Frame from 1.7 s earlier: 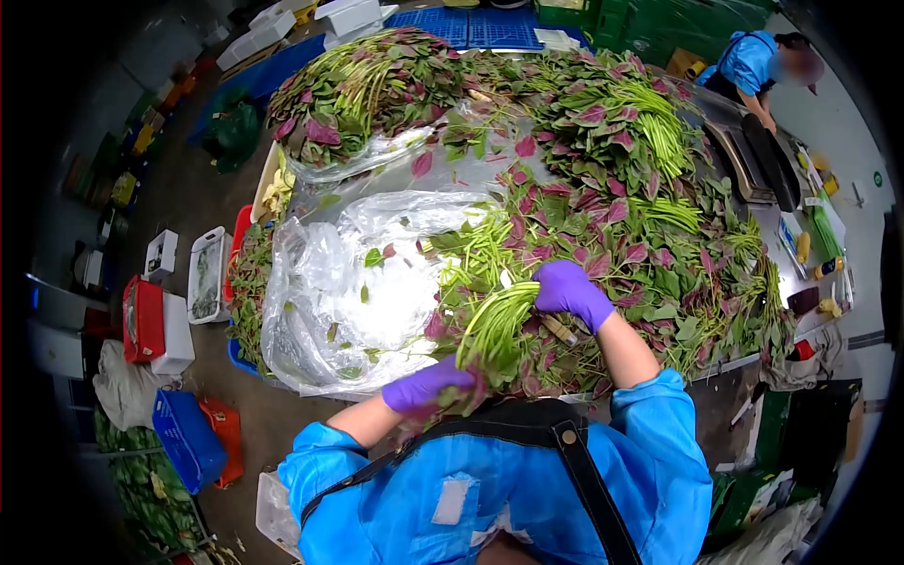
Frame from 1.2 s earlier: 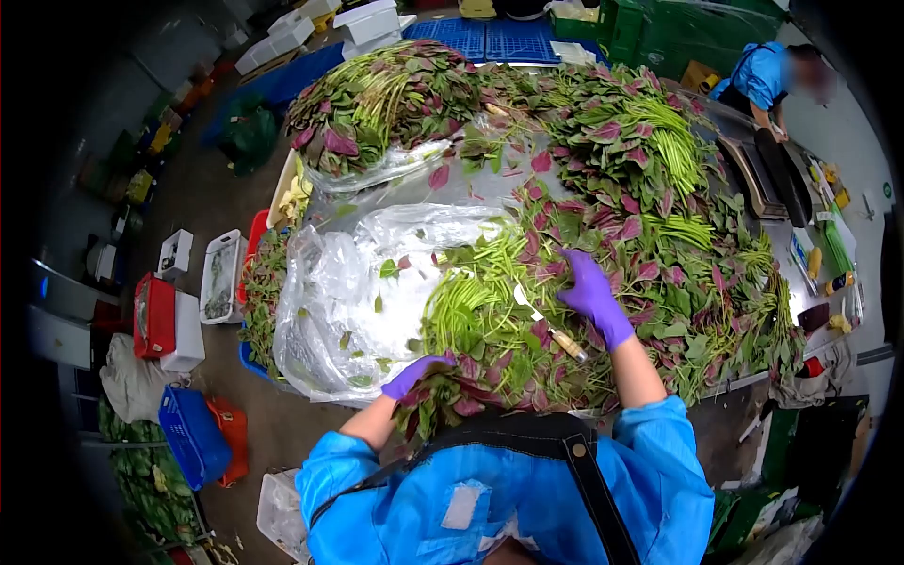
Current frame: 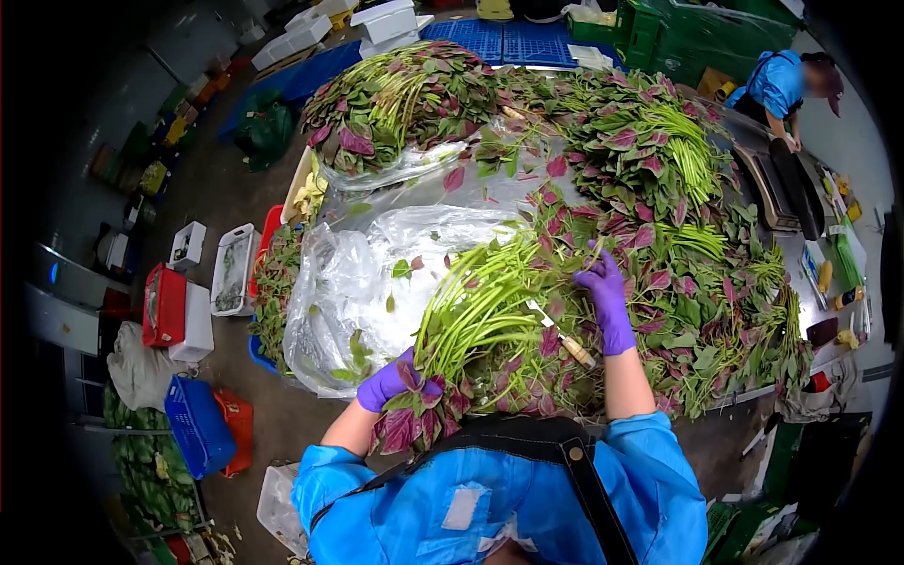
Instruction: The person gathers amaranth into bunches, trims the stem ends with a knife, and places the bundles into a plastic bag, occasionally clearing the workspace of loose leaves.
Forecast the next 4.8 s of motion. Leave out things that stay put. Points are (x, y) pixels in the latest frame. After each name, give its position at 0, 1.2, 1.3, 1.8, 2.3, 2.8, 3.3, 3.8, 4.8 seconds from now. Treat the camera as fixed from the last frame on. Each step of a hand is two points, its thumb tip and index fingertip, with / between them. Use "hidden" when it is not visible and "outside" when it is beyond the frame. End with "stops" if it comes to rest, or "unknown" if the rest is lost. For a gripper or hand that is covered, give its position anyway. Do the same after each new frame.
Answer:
bunch of red-green amaranth: (452, 332) (471, 345) (463, 345) (458, 315) (454, 309) (471, 320) (483, 324) (478, 327) (485, 323)
left hand: (442, 394)/(451, 344) (450, 380)/(460, 349) (439, 392)/(455, 355) (439, 376)/(444, 331) (439, 375)/(450, 322) (468, 371)/(476, 332) (474, 381)/(482, 339) (473, 379)/(480, 326) (467, 376)/(471, 328)
right hand: (576, 272)/(588, 244) (518, 327)/(516, 270) (561, 290)/(557, 251) (485, 350)/(483, 315) (566, 292)/(572, 291) (555, 308)/(558, 294) (523, 309)/(531, 303) (525, 306)/(532, 296) (567, 279)/(569, 274)

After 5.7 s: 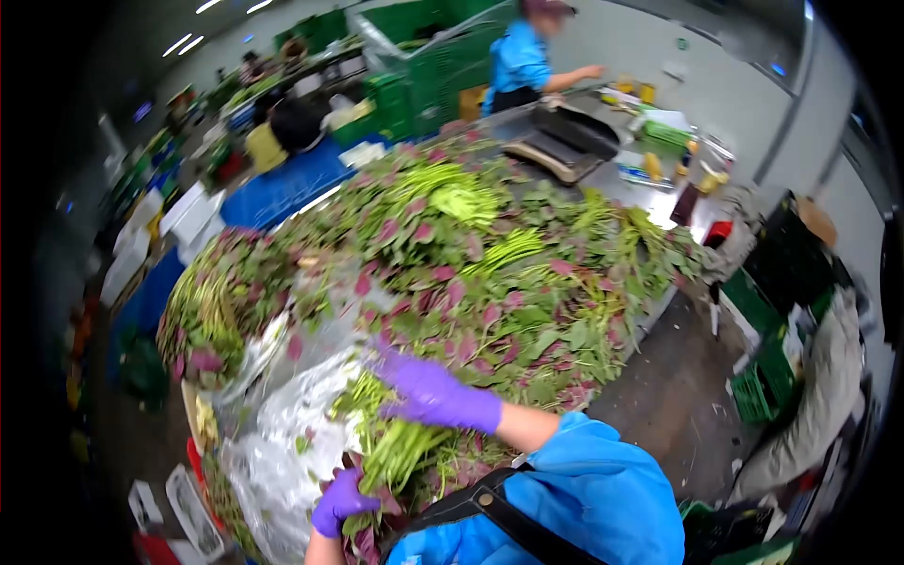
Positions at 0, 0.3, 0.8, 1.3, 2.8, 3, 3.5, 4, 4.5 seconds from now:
bunch of red-green amaranth: (393, 459) (406, 480) (370, 396) (376, 443) (366, 442) stops
left hand: (381, 501)/(381, 477) (376, 508)/(386, 477) (398, 468)/(403, 455) (407, 475)/(412, 461) (402, 474)/(407, 461) (400, 477)/(410, 458) (407, 482)/(410, 463) (404, 485)/(412, 463) (401, 484)/(412, 473)
right hand: (384, 412)/(366, 359) (459, 478)/(434, 481) (394, 440)/(393, 436) (424, 474)/(416, 469) (413, 497)/(404, 467) (413, 472)/(407, 444) (414, 463)/(410, 460) (381, 450)/(368, 428) (423, 478)/(422, 475)

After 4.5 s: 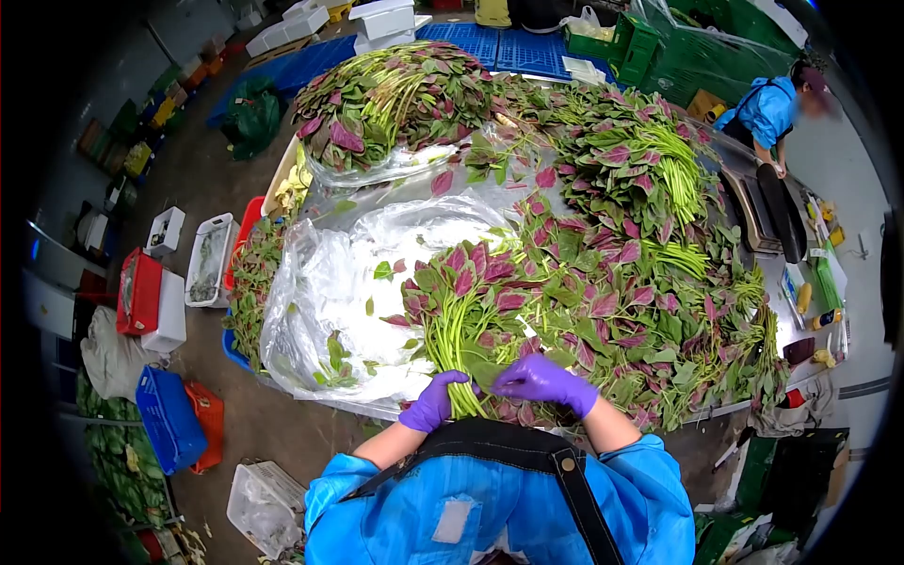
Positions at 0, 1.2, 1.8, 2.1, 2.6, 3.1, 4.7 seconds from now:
bunch of red-green amaranth: (458, 319) (469, 315) (468, 309) (465, 310) (441, 294) (443, 251) (661, 161)
left hand: (461, 379)/(475, 375) (495, 390)/(492, 377) (494, 389)/(486, 379) (490, 389)/(484, 379) (472, 362)/(472, 346) (558, 325)/(548, 305) (579, 394)/(584, 377)
right hand: (500, 394)/(497, 389) (505, 336)/(508, 320) (516, 321)/(520, 303) (501, 297)/(509, 292) (545, 361)/(541, 347) (564, 372)/(620, 304) (596, 304)/(579, 273)

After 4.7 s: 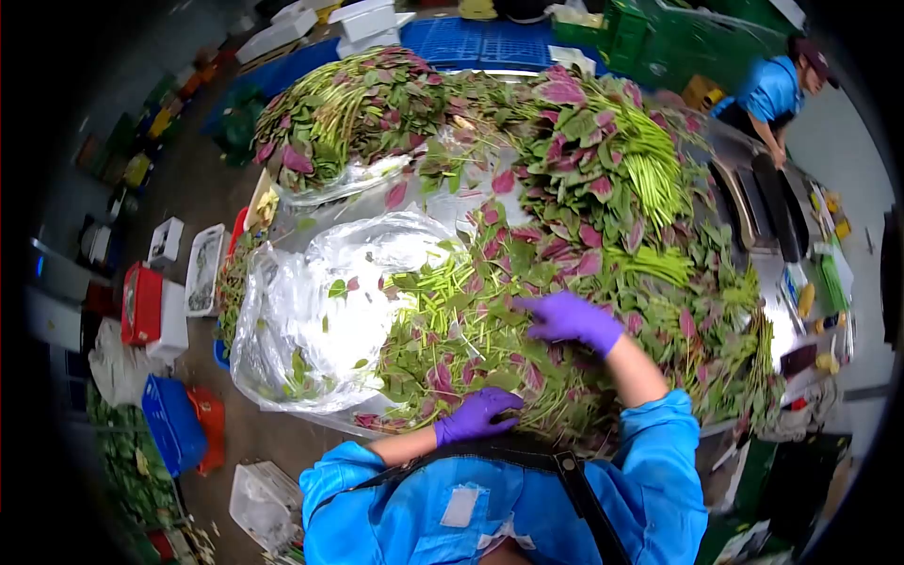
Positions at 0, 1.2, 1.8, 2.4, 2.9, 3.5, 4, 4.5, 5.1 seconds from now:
wooden-handled knife: hidden hidden (534, 409) (531, 438) (531, 435) (525, 435) (522, 429) (522, 431) (531, 440)

